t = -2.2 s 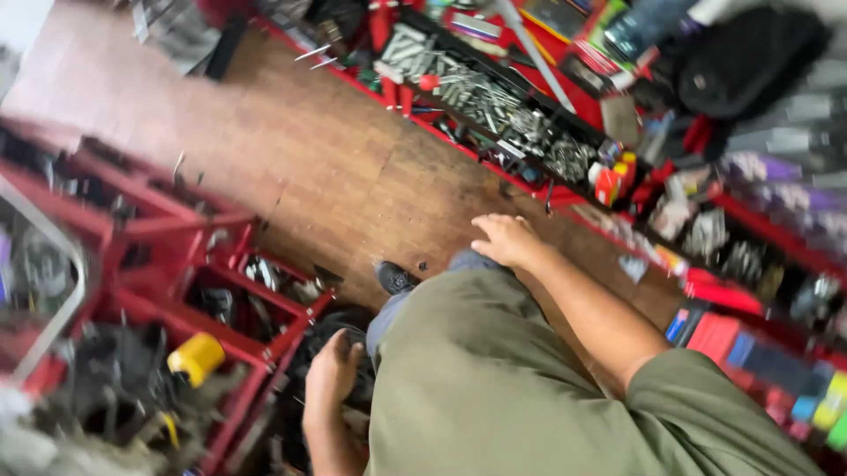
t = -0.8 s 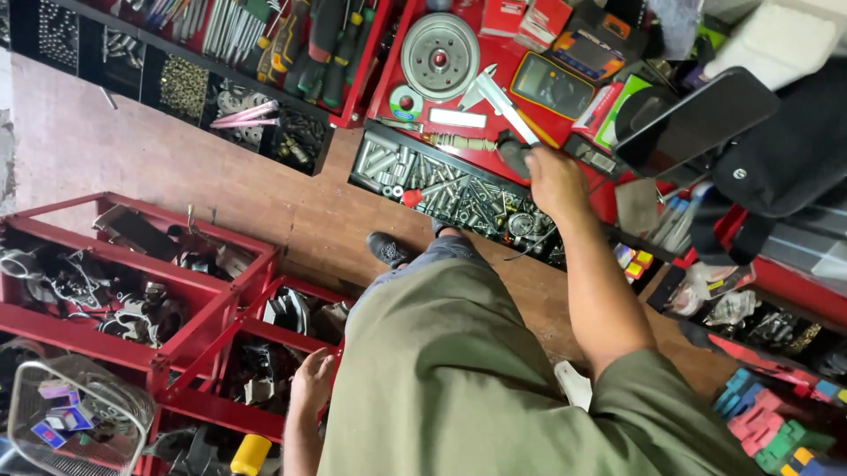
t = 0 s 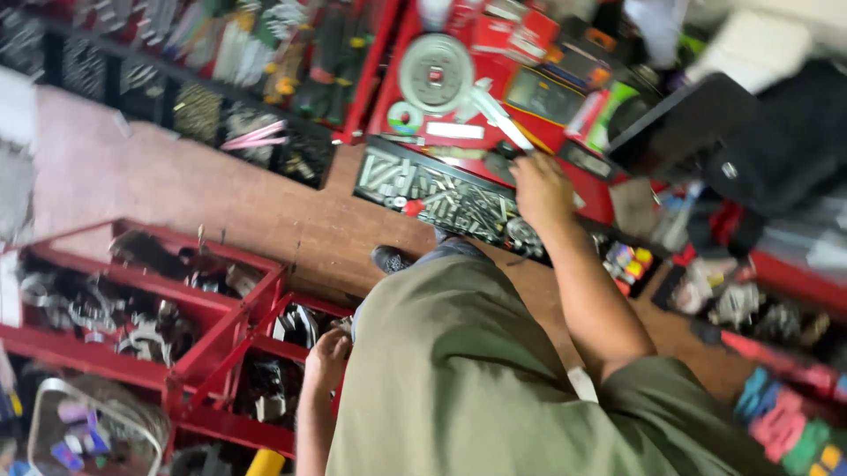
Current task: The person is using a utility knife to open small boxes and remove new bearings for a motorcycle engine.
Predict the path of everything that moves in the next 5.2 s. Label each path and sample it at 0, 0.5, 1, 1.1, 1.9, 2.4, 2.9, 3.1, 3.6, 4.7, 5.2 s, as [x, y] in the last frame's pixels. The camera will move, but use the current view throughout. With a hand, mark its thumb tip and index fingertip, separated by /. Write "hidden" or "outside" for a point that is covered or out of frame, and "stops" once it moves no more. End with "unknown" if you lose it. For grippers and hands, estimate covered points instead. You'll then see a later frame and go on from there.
dark grey and orange tool: [504, 164] [413, 245] [404, 258] [408, 256] [521, 171] stops
black zippered pouch: [781, 139] [781, 139] [781, 139] [781, 139] [781, 139] [781, 139] [781, 139] [781, 139] [788, 142] [787, 172] [787, 172]
left hand: [347, 337]/[343, 329] [411, 259]/[403, 238] [406, 256]/[402, 250] [413, 255]/[409, 249] [407, 274]/[405, 272] [412, 306]/[407, 291] [460, 364]/[457, 350] [484, 382]/[476, 367] [546, 358]/[531, 342] [545, 372]/[527, 367] [411, 400]/[404, 389]
right hand: [510, 166]/[517, 162] [427, 243]/[424, 240] [427, 252]/[416, 240] [433, 247]/[424, 241] outside/[846, 107] outside [768, 216]/[769, 203] [835, 184]/[832, 173] [836, 171]/[807, 134] unknown

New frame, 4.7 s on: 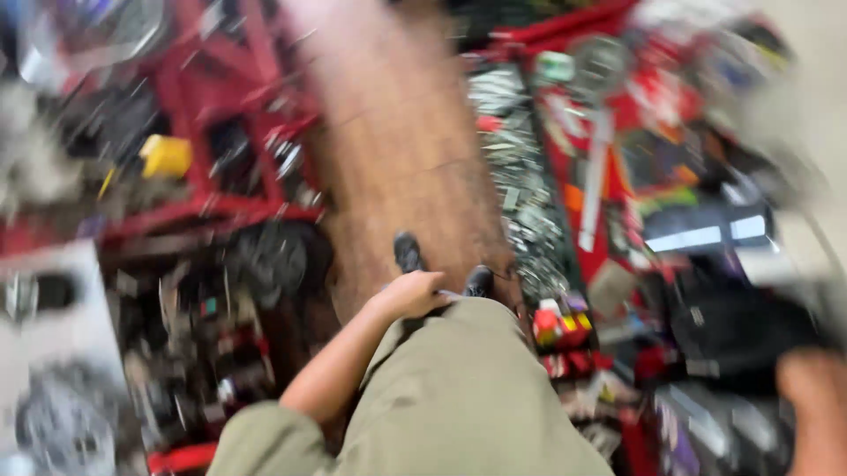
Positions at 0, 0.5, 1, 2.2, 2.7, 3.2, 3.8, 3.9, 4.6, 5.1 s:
yellow and grey utility knife: hidden hidden [503, 156] outside [104, 32] [198, 153] [152, 255] [139, 272] [86, 357] [50, 383]
small black and white box: hidden hidden hidden outside [73, 60] [176, 143] [171, 239] [161, 264] [126, 352] [104, 370]
left hand: [449, 301]/[438, 291] [347, 213]/[345, 210] [107, 7]/outside outside [68, 42]/[60, 66] [174, 131]/[172, 153] [134, 232]/[114, 259] [132, 257]/[116, 285] [119, 371]/[115, 355] [95, 378]/[99, 366]

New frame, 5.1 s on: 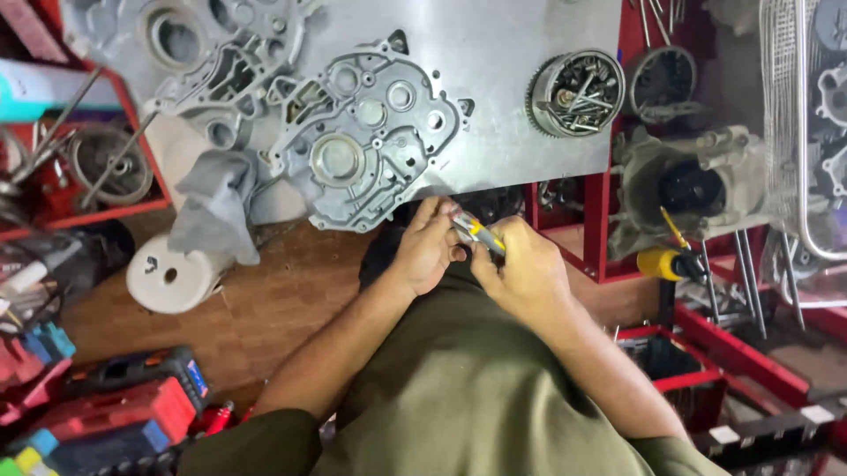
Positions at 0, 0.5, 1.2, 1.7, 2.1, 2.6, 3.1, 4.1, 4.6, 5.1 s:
yellow and grey utility knife: [480, 234] [548, 194] [595, 171] [524, 224] [374, 287] [115, 357] outside outside outside outside
small black and white box: [459, 225] [488, 211] [548, 187] [483, 261] [345, 318] [136, 389] outside hidden hidden hidden
small steel bearing: hidden hidden [492, 206] [453, 277] [323, 336] [172, 447] outside outside outside outside
clear plastic bearing wrapper: hidden hidden [492, 205] [453, 277] [323, 336] [171, 446] outside outside outside outside
left hand: [446, 205]/[460, 205] [465, 209]/[467, 205] [487, 209]/[482, 203] [449, 282]/[442, 272] [313, 336]/[310, 327] [166, 448]/[163, 437] outside outside outside outside
right hand: [478, 245]/[495, 236] [509, 215]/[525, 213] [566, 194]/[579, 192] [502, 253]/[515, 245] [359, 315]/[370, 306] [138, 383]/[139, 372] outside outside outside outside

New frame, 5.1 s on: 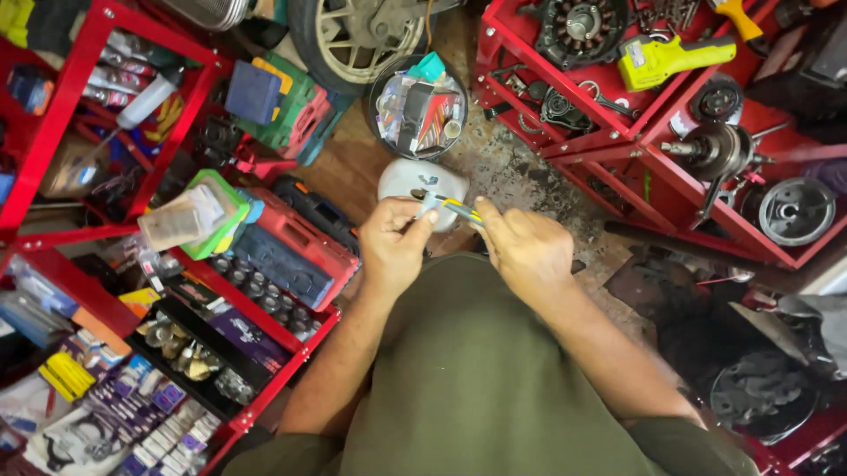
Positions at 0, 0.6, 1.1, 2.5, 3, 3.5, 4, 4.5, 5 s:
yellow and grey utility knife: [464, 213] [407, 198] [383, 206] [483, 104] [475, 109] [452, 127] [453, 131] [474, 112] [461, 132]
small steel bearing: [429, 205] [387, 222] [369, 215] [462, 124] [444, 126] [434, 138] [439, 137] [448, 122] [442, 150]
clear plastic bearing wrapper: [429, 202] [387, 221] [369, 214] [460, 121] [441, 124] [433, 135] [439, 135] [444, 124] [446, 147]
left hand: [431, 215]/[421, 208] [383, 230]/[376, 219] [357, 206]/[361, 205] [452, 121]/[450, 133] [432, 119]/[425, 115] [417, 136]/[414, 131] [431, 141]/[422, 142] [423, 120]/[427, 113] [434, 147]/[434, 134]
right hand: [481, 225]/[478, 202] [395, 233]/[403, 211] [377, 225]/[382, 211] [465, 132]/[463, 135] [447, 135]/[452, 136] [438, 149]/[448, 144] [444, 144]/[457, 148] [453, 134]/[452, 134] [451, 148]/[450, 154]

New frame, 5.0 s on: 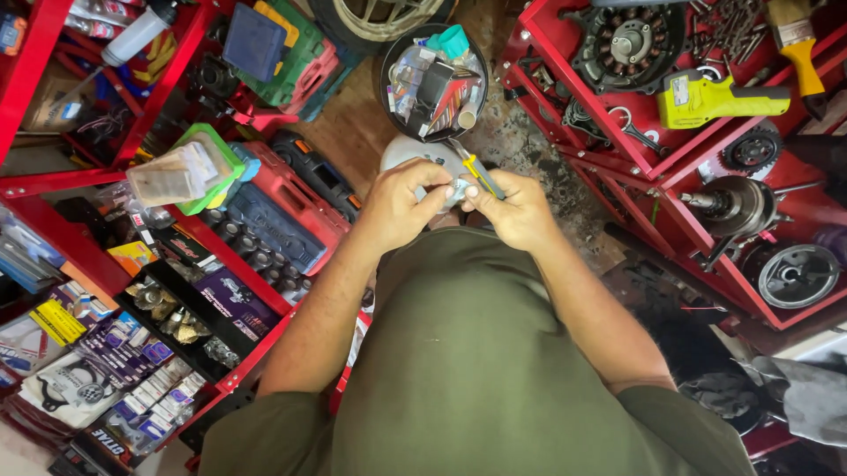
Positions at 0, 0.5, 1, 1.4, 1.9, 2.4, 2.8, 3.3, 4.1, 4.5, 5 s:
yellow and grey utility knife: [478, 172] [496, 115] [496, 125] [535, 286] [547, 449] outside outside outside hidden hidden outside
small steel bearing: [455, 192] [408, 194] [404, 227] [423, 260] [564, 395] outside outside outside outside outside outside
clear plastic bearing wrapper: [459, 189] [480, 134] hidden hidden hidden hidden hidden hidden hidden hidden hidden
left hand: [447, 189]/[449, 177] [400, 196]/[399, 190] [397, 230]/[395, 227] [418, 262]/[419, 252] [561, 393]/[564, 388] outside outside outside outside outside outside
right hand: [464, 188]/[462, 193] [485, 136]/[488, 140] [497, 136]/[502, 138] [527, 296]/[531, 299] [537, 447]/[527, 445] outside outside outside unknown

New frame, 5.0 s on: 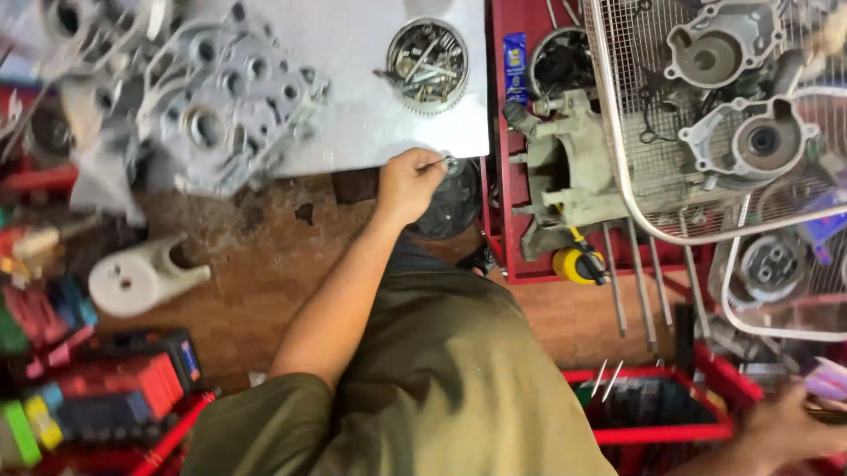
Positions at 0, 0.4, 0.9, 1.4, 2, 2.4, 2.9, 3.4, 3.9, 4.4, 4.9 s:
yellow and grey utility knife: [827, 413] [650, 454] [583, 358] [464, 238] [398, 264] [361, 300] [387, 384] [361, 389] [286, 376] [311, 362] [325, 359]
small steel bearing: [450, 164] [451, 142] stops
small pink and blue box: [827, 381] [636, 410] [561, 322] [411, 230] [327, 214] [295, 245] [331, 348] [309, 351] [226, 346] [223, 346] [322, 372]
left hand: [445, 165]/[443, 160] [446, 141]/[447, 144] [432, 156]/[434, 158] [402, 256]/[417, 199] [332, 246]/[327, 181] [291, 281]/[307, 214] [331, 388]/[331, 315] [311, 391]/[308, 318] [227, 385]/[226, 313] [210, 382]/[225, 307] [322, 387]/[320, 348]
right hand: [796, 386]/[811, 395] [611, 408]/[640, 414] [538, 331]/[575, 316] [406, 262]/[440, 256] [387, 278]/[402, 251] [364, 318]/[368, 297] [394, 402]/[393, 382] [369, 404]/[365, 386] [294, 390]/[291, 370] [315, 375]/[312, 360] [328, 386]/[317, 356]

